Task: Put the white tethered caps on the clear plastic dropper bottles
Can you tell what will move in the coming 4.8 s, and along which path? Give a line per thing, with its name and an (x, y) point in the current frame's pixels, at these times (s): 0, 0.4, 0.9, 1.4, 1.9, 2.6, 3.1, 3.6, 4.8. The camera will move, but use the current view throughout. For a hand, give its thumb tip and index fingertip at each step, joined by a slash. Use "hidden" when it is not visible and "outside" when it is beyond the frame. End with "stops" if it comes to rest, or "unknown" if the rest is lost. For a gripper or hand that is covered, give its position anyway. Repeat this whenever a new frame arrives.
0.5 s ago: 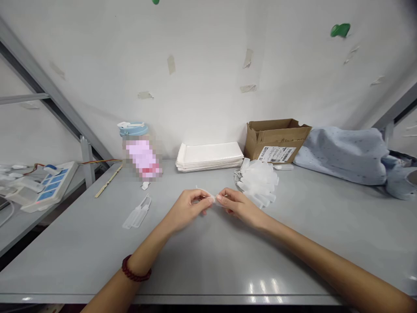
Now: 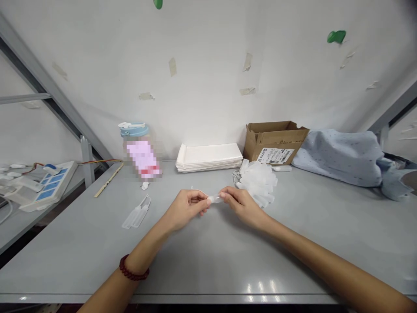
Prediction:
clear plastic dropper bottle: (217, 199) (219, 197) (218, 195) (220, 200) (229, 178) (262, 166) (261, 165) hidden hidden
white needle-tip cap: (210, 200) (212, 198) (211, 198) (213, 201) (221, 178) hidden hidden hidden hidden
clear plastic dropper bottle: (140, 217) (140, 217) (140, 217) (140, 217) (140, 217) (140, 217) (140, 217) (140, 217) (229, 198)
white needle-tip cap: (146, 183) (146, 183) (146, 183) (146, 183) (146, 183) (146, 183) hidden hidden (214, 195)
left hand: (213, 201)/(212, 206) (212, 199)/(215, 200) (213, 199)/(209, 212) (213, 204)/(215, 208) (200, 190)/(202, 186) (144, 186)/(143, 186) (144, 188)/(148, 187) (147, 186)/(149, 183) (217, 199)/(220, 194)
right hand: (220, 193)/(222, 202) (220, 189)/(225, 201) (222, 192)/(219, 198) (220, 189)/(233, 202) (233, 177)/(230, 176) (258, 165)/(255, 163) (256, 165)/(254, 162) (167, 216)/(171, 204) (233, 211)/(222, 193)

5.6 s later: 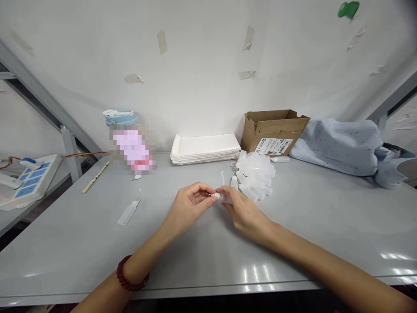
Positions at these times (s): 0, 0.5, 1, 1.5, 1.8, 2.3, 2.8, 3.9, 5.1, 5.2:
left hand: (218, 198)/(216, 195) (219, 199)/(215, 197) (217, 198)/(218, 205) (220, 203)/(221, 203) (220, 200)/(220, 195) (220, 204)/(220, 212) (220, 201)/(219, 209) (215, 194)/(215, 206) (213, 200)/(215, 204) (215, 198)/(216, 201)
right hand: (227, 205)/(215, 192) (228, 203)/(213, 195) (229, 202)/(214, 195) (229, 209)/(215, 197) (226, 204)/(218, 194) (227, 210)/(215, 199) (228, 209)/(216, 197) (225, 200)/(219, 192) (223, 199)/(212, 201) (223, 197)/(213, 198)

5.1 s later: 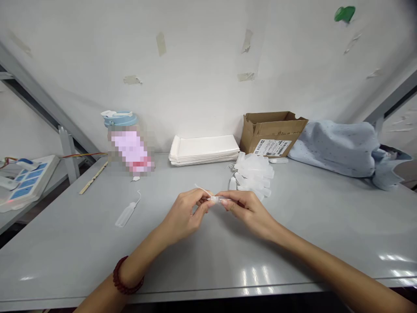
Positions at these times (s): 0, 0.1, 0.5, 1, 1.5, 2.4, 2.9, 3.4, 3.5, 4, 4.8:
clear plastic dropper bottle: (221, 200) (221, 198) (251, 170) (251, 178) hidden hidden hidden hidden hidden hidden hidden
clear plastic dropper bottle: (126, 215) (126, 215) (126, 215) (126, 215) (126, 215) (166, 207) (189, 203) (229, 199) (231, 197) (226, 200) (228, 196)
white needle-tip cap: (136, 178) (136, 178) (136, 178) (136, 178) (136, 178) (129, 169) (168, 180) (215, 185) (217, 184) (217, 190) (216, 195)
left hand: (212, 201)/(214, 206) (213, 200)/(215, 203) (168, 174)/(170, 174) (133, 179)/(135, 179) (138, 180)/(138, 178) (134, 168)/(132, 169) (176, 179)/(174, 179) (217, 190)/(216, 191) (220, 188)/(219, 191) (217, 190)/(218, 198) (219, 199)/(220, 200)
right hand: (222, 201)/(211, 202) (222, 199)/(212, 200) (246, 172)/(242, 167) (247, 179)/(246, 175) (243, 179)/(242, 172) (107, 235)/(131, 207) (189, 215)/(183, 186) (229, 215)/(221, 186) (230, 214)/(222, 186) (232, 214)/(219, 192) (235, 194)/(223, 199)

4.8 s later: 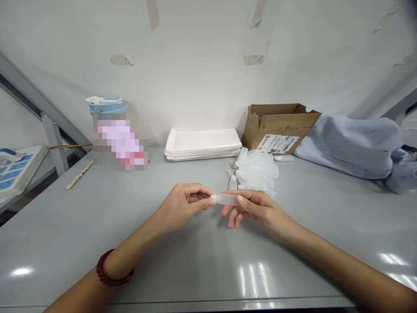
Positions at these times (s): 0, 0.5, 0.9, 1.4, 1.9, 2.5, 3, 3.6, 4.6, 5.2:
clear plastic dropper bottle: (227, 200) (227, 197) (228, 201) (230, 198) (229, 200) (230, 199) (230, 201) (267, 160) (247, 184) (247, 185)
white needle-tip cap: (214, 199) (216, 198) (219, 201) (220, 198) (218, 200) (219, 200) (221, 202) hidden (231, 183) (232, 184)
left hand: (217, 201)/(217, 201) (219, 200)/(220, 200) (219, 200)/(221, 204) (219, 199)/(222, 200) (220, 201)/(219, 214) (220, 205)/(224, 205) (217, 207)/(219, 211) (207, 192)/(212, 185) (212, 190)/(214, 192) (210, 188)/(213, 196)
right hand: (235, 197)/(221, 201) (232, 195)/(226, 202) (230, 203)/(226, 209) (231, 202)/(225, 201) (231, 203)/(224, 201) (232, 202)/(225, 196) (232, 197)/(230, 207) (265, 164)/(260, 155) (249, 191)/(242, 179) (248, 191)/(242, 180)

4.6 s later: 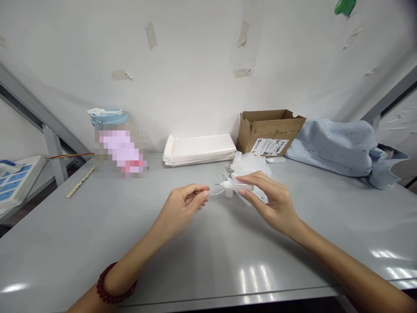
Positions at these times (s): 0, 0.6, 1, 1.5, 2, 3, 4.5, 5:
clear plastic dropper bottle: (240, 185) (241, 186) (238, 192) (240, 191) (238, 195) (238, 199) (240, 196) (236, 204)
white needle-tip cap: (226, 184) (227, 185) (224, 191) (226, 190) (225, 194) (223, 200) (226, 198) (226, 205)
left hand: (208, 192)/(210, 194) (207, 190)/(210, 198) (209, 195)/(215, 203) (209, 196)/(213, 205) (209, 196)/(215, 205) (212, 204)/(216, 212) (214, 209)/(220, 208) (215, 208)/(219, 216)
right hand: (242, 191)/(235, 181) (242, 192)/(235, 181) (239, 196)/(232, 187) (242, 194)/(233, 187) (242, 196)/(232, 190) (237, 200)/(230, 197) (239, 202)/(232, 192) (232, 209)/(223, 199)

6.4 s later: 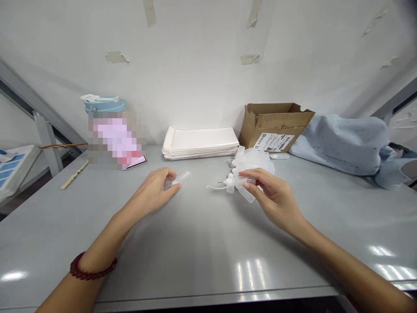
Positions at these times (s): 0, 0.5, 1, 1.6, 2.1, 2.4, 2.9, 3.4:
white needle-tip cap: (175, 183) (183, 184) (183, 184) (183, 184) (183, 184) (183, 184) (183, 184) hidden
clear dropper bottle with white cap: (240, 182) (235, 190) (233, 194) (232, 195) (229, 200) (231, 195) stops
left hand: (183, 184)/(178, 181) (207, 198)/(208, 207) (208, 199)/(214, 206) (209, 198)/(213, 205) (209, 201)/(214, 209) (208, 199)/(214, 200) (210, 201)/(214, 211) (187, 178)/(187, 176)
right hand: (246, 184)/(239, 177) (241, 193)/(233, 184) (240, 197)/(232, 188) (239, 199)/(231, 190) (238, 204)/(228, 196) (240, 200)/(229, 191) (241, 204)/(229, 197) (237, 202)/(228, 192)

